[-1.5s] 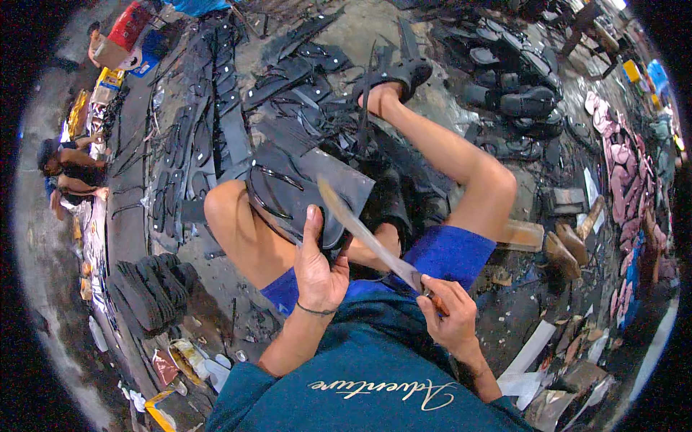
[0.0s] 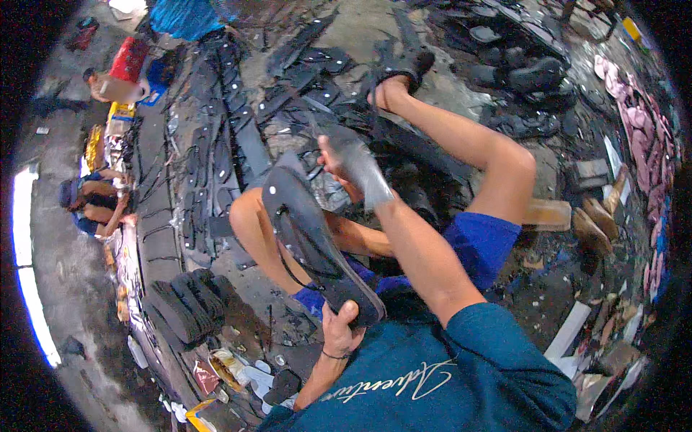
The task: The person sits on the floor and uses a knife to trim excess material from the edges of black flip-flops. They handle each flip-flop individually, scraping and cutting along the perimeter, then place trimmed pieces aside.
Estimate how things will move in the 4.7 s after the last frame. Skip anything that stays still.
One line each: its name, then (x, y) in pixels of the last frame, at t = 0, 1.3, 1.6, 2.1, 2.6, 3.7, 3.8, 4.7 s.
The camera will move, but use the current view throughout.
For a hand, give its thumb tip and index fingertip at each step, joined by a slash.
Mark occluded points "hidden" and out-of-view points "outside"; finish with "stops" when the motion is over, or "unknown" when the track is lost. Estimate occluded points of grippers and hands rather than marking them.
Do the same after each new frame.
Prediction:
long knife with orange handle: (324, 146) (303, 246) (327, 264) (363, 289) (296, 283) (393, 244) (398, 271) (338, 255)
black flip-flop with round sticker: (316, 248) (309, 296) (276, 271) (306, 313) (325, 318) (318, 231) (320, 235) (321, 268)
left hand: (346, 300)/(347, 281) (269, 248)/(260, 230) (236, 232)/(237, 203) (303, 301)/(304, 268) (339, 318)/(342, 285) (305, 237)/(327, 220) (311, 239)/(333, 225) (326, 293)/(338, 280)
right hand: (336, 141)/(320, 154) (353, 273)/(352, 252) (357, 213)/(353, 197) (431, 303)/(428, 284) (371, 288)/(353, 265) (435, 288)/(438, 268) (443, 312)/(446, 294) (379, 279)/(378, 264)

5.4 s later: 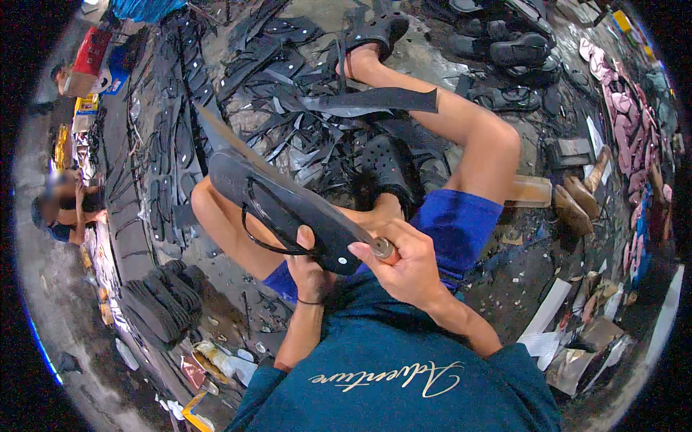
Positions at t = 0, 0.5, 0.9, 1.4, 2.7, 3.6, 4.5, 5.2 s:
long knife with orange handle: (308, 194) (326, 231) (320, 261) (301, 257) (365, 212) (568, 133) (536, 196) (346, 260)
black flip-flop with round sticker: (287, 214) (283, 251) (279, 290) (292, 291) (288, 199) hidden hidden hidden
black flip-flop with rectangular label: hidden hidden hidden hidden hidden hidden (232, 43) (292, 268)
left hand: (299, 229)/(313, 217) (219, 206)/(224, 191) (230, 237)/(244, 227) (294, 275)/(297, 254) (315, 209)/(326, 200) (317, 90)/(308, 86) (237, 34)/(220, 21) (204, 203)/(224, 190)
right hand: (356, 250)/(368, 233) (366, 268)/(370, 244) (375, 286)/(371, 264) (368, 271)/(358, 242) (408, 262)/(415, 242) (560, 163)/(540, 150) (524, 224)/(535, 213) (409, 295)/(402, 275)

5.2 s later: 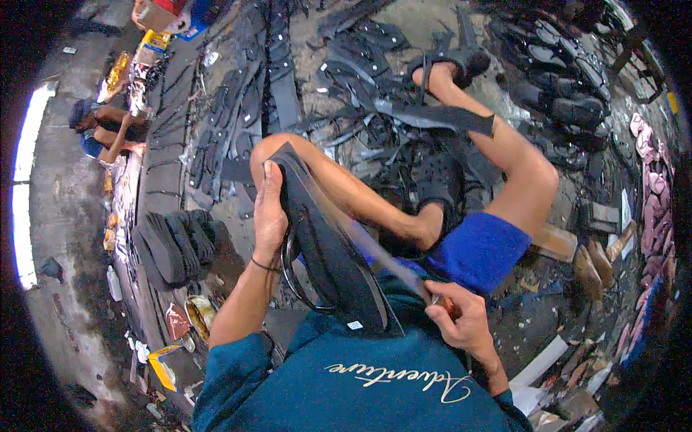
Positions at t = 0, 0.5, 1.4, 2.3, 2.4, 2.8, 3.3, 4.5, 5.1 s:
long knife with orange handle: (384, 257) (363, 266) (371, 245) (380, 240) (371, 232) (325, 210) (400, 162) (383, 188) (394, 259)
black flip-flop with rectangular label: (330, 251) (341, 262) (298, 256) (315, 257) (319, 259) (333, 270) (332, 200) (346, 167) (334, 187)
left hand: (266, 164)/(287, 160) (297, 175)/(312, 176) (284, 191)/(298, 190) (320, 219)/(331, 208) (329, 230)/(340, 217) (360, 244)/(361, 218) (359, 238)/(370, 215) (387, 216)/(385, 199) (327, 205)/(349, 205)
right hand: (432, 305)/(431, 285) (408, 303)/(411, 281) (412, 286)/(416, 263) (440, 274)/(442, 244) (440, 264)/(441, 235) (384, 215)/(376, 202) (422, 226)/(426, 174) (404, 242)/(412, 219) (429, 301)/(432, 281)

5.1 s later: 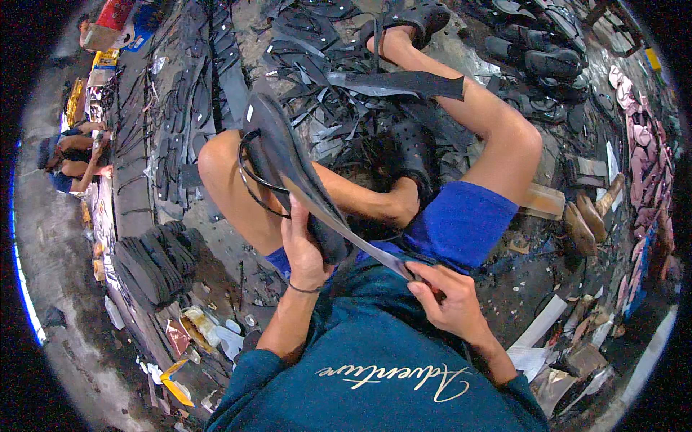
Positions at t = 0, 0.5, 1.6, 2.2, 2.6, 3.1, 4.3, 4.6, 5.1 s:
long knife with orange handle: (365, 246) (305, 180) (336, 249) (325, 178) (366, 250) (336, 220) (393, 230) (352, 222) (416, 95)
black flip-flop with rectangular label: (290, 178) (288, 179) (290, 251) (242, 222) (293, 272) (307, 276) (305, 180) (298, 207) (357, 150)
left hand: (285, 200)/(310, 195) (285, 194)/(314, 203) (227, 183)/(231, 177) (230, 182)/(226, 145) (302, 263)/(292, 217) (336, 279)/(331, 232) (300, 176)/(322, 166) (303, 218)/(311, 200) (334, 154)/(338, 144)
right hand: (410, 287)/(411, 264) (353, 218)/(353, 195) (385, 284)/(386, 257) (402, 222)/(396, 195) (445, 268)/(441, 241) (357, 239)/(348, 214) (431, 283)/(435, 261) (388, 259)/(390, 237) (408, 165)/(408, 152)

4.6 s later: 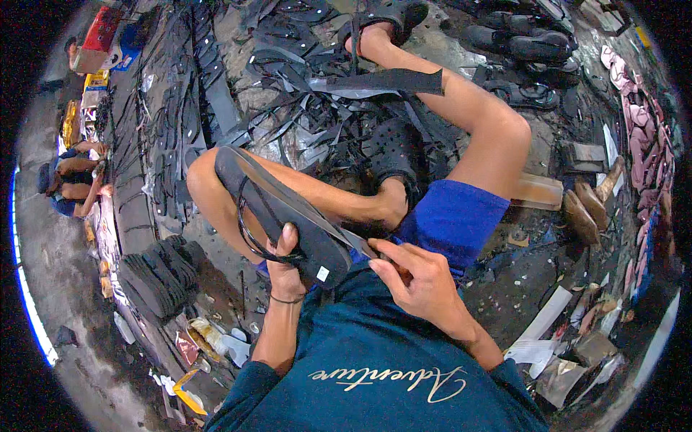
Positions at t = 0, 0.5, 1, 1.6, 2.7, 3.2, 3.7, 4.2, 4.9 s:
long knife with orange handle: (335, 230) (391, 95) (479, 88) (290, 71) (369, 233) (329, 229) (279, 191) (257, 127) (314, 219)
black flip-flop with rectangular label: (283, 218) (338, 157) hidden hidden hidden hidden hidden hidden hidden
black flip-flop with rectangular label: hidden hidden (269, 74) (199, 52) (261, 168) (268, 181) (262, 185) (263, 204) (254, 242)
left hand: (289, 229)/(297, 210) (314, 163)/(320, 152) (249, 58)/(256, 66) (139, 125)/(149, 100) (259, 163)/(284, 150) (279, 207)/(296, 191) (275, 205)/(296, 199) (274, 228)/(301, 234) (198, 181)/(211, 166)
right hand: (374, 265)/(375, 242) (385, 169)/(388, 155) (451, 124)/(448, 117) (287, 165)/(305, 129) (412, 285)/(416, 262) (370, 266)/(374, 245) (332, 221)/(332, 199) (290, 148)/(292, 137) (372, 253)/(369, 229)

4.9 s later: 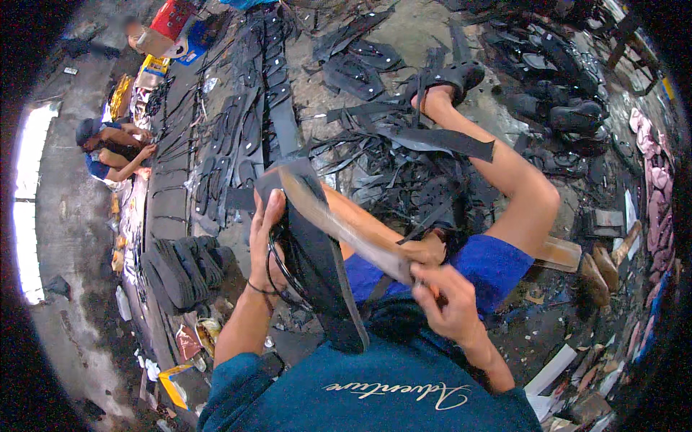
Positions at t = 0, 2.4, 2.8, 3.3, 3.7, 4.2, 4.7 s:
long knife with orange handle: (373, 251) (411, 268) (402, 281) (370, 278) (342, 230) (355, 160) (376, 269)
black flip-flop with rectangular label: (314, 259) (342, 223) (337, 243) (333, 254) (334, 253) (355, 264) (319, 287)
left hand: (276, 193)/(286, 184) (336, 222)/(349, 218) (335, 257)/(350, 249) (323, 273)/(343, 272) (323, 272)/(349, 274) (357, 293)/(345, 264) (296, 225)/(314, 223)
right hand: (417, 287)/(418, 266) (441, 304)/(442, 285) (429, 313)/(433, 296) (410, 303)/(408, 289) (371, 260)/(372, 238) (349, 190)/(359, 200) (415, 306)/(417, 284)

